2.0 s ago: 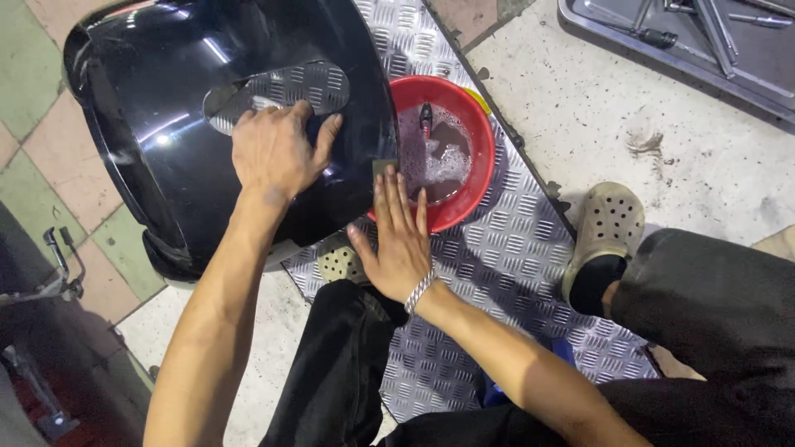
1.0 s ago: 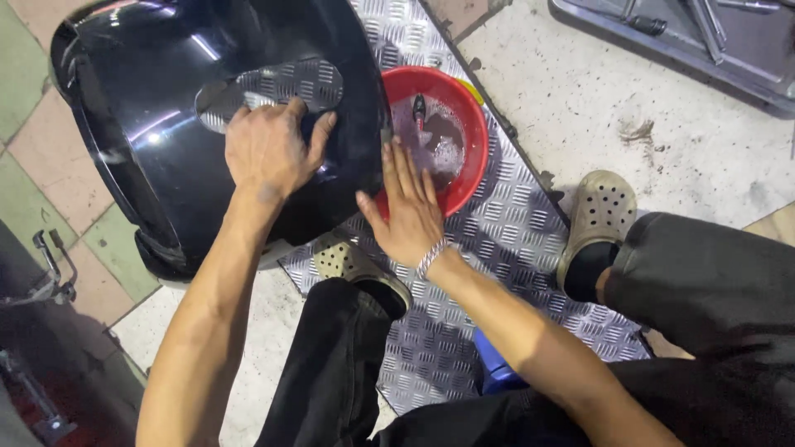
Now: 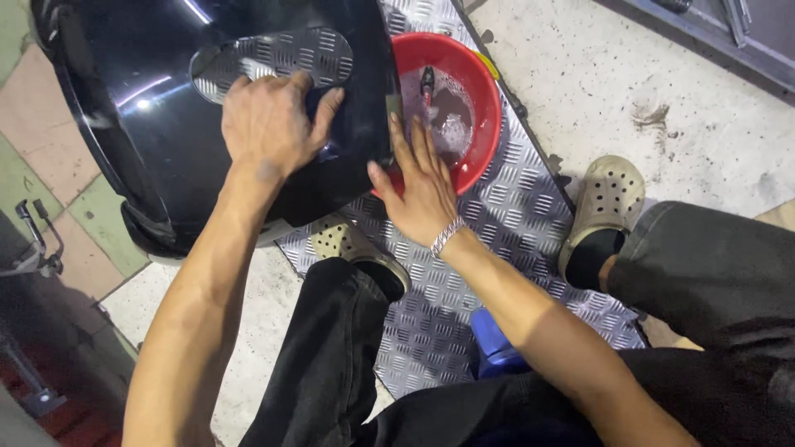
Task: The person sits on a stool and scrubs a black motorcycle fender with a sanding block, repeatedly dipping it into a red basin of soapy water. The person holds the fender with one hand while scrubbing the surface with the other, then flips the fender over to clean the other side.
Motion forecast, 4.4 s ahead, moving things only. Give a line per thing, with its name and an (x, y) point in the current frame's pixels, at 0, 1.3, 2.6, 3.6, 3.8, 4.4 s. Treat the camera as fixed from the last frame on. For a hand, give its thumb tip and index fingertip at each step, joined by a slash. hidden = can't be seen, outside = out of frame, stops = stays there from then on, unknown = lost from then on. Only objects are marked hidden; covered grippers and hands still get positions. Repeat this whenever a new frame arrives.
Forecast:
gray-green sanding block: (394, 108) (391, 88) (382, 71) (388, 126) (390, 138) (393, 70)
left hand: (334, 88)/(297, 96) (332, 93)/(295, 103) (328, 97)/(289, 106) (334, 131)/(300, 132) (333, 150)/(298, 152) (326, 136)/(291, 135)
right hand: (371, 160)/(395, 105) (364, 144)/(391, 88) (358, 140)/(384, 88) (354, 133)/(388, 81) (353, 172)/(391, 127) (339, 133)/(384, 84)

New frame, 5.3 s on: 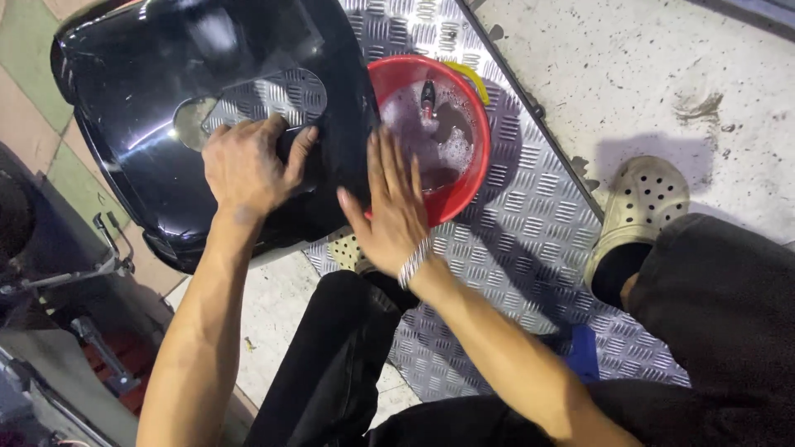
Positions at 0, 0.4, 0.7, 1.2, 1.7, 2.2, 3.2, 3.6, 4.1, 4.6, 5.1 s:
gray-green sanding block: (372, 111) (371, 124) (385, 134) (391, 158) (396, 143) (394, 164) (396, 144) (396, 157) (390, 127) (394, 159) (393, 128)
right hand: (338, 199)/(372, 142) (364, 148)/(366, 126) (371, 151)/(388, 123) (360, 168)/(378, 155) (369, 143)/(391, 142) (371, 157)/(385, 159) (360, 140)/(388, 144) (364, 153)/(388, 152) (356, 131)/(385, 131) (360, 153)/(388, 152) (362, 125)/(386, 127)

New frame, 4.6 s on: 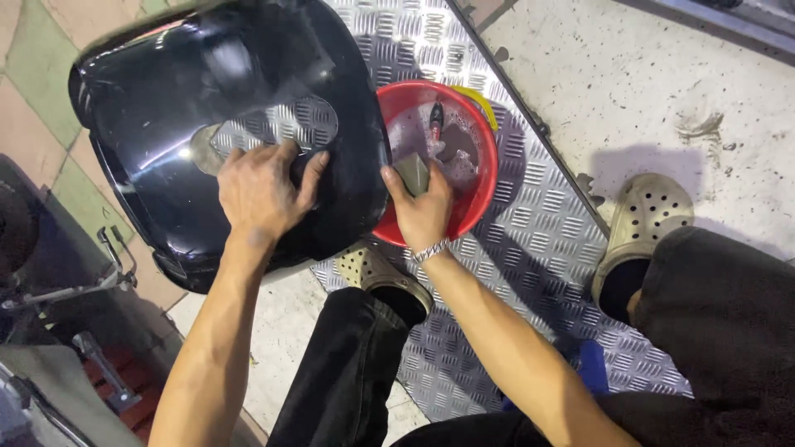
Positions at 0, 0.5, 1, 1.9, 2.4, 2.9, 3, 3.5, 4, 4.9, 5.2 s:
gray-green sanding block: (411, 174) (411, 144) (407, 184) (406, 167) (410, 167) (406, 127) (414, 107) (411, 183) (407, 155) (400, 170) (420, 147)
right hand: (379, 168)/(405, 167) (381, 141)/(404, 143) (380, 170)/(403, 168) (376, 154)/(404, 153) (376, 156)/(403, 159) (374, 120)/(398, 128) (381, 104)/(405, 113) (382, 170)/(400, 173) (383, 150)/(402, 153) (375, 157)/(394, 157) (393, 136)/(409, 139)

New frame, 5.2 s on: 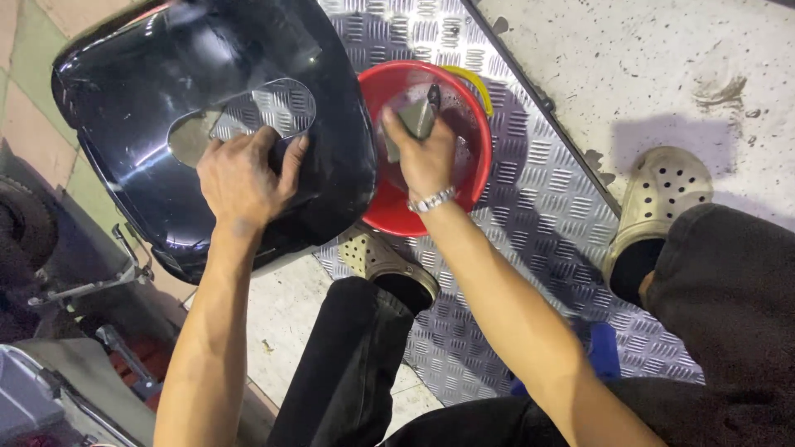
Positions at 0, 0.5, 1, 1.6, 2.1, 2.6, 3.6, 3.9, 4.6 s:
gray-green sanding block: (410, 124) (398, 133) (397, 163) (410, 137) (407, 159) (402, 132) (408, 145) (408, 160) (404, 178)
right hand: (380, 114)/(397, 117) (365, 133)/(390, 136) (365, 157)/(388, 158) (373, 117)/(393, 130) (372, 140)/(388, 147) (362, 119)/(383, 129) (363, 129)/(381, 135) (369, 141)/(386, 148) (368, 150)/(387, 162)

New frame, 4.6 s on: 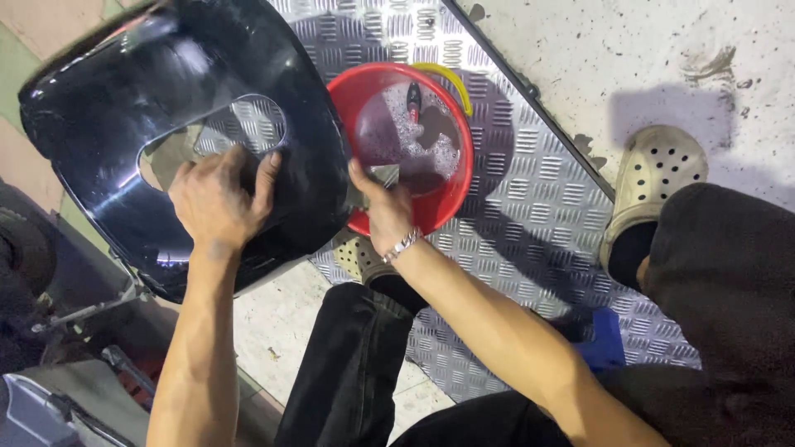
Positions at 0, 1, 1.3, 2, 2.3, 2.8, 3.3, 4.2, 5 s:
black motorcycle fender: (189, 144) (188, 146) (177, 152) (169, 161) (169, 161) (181, 199) (149, 312) (118, 372) (110, 379)
gray-green sanding block: (379, 179) (395, 155) (403, 151) (399, 134) (397, 127) (394, 115) (415, 244) outside (287, 412)
left hand: (276, 155)/(243, 176) (274, 153)/(239, 164) (287, 157)/(242, 139) (335, 201)/(344, 200) (334, 204)/(329, 198) (284, 238)/(287, 228) (255, 377)/(243, 363) (257, 445)/(220, 421) outside/(232, 428)
right hand: (338, 153)/(362, 163) (372, 130)/(386, 151) (372, 133)/(388, 138) (419, 116)/(420, 96) (423, 107)/(422, 79) (390, 129)/(394, 102) (422, 237)/(418, 206) outside (320, 403)/(279, 442)

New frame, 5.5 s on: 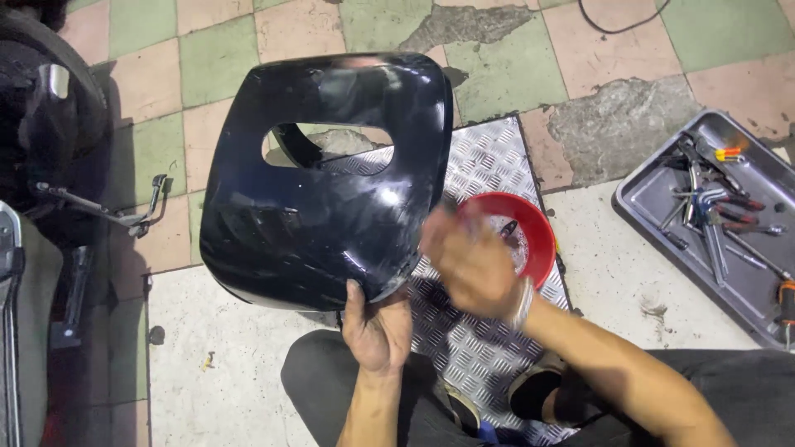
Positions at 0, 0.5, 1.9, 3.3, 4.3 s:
gray-green sanding block: (438, 235) (427, 220) (424, 245) (413, 266) (411, 261)
right hand: (434, 252)/(420, 238) (439, 251)/(422, 235) (436, 297)/(406, 275) (438, 291)/(406, 262) (425, 279)/(407, 262)

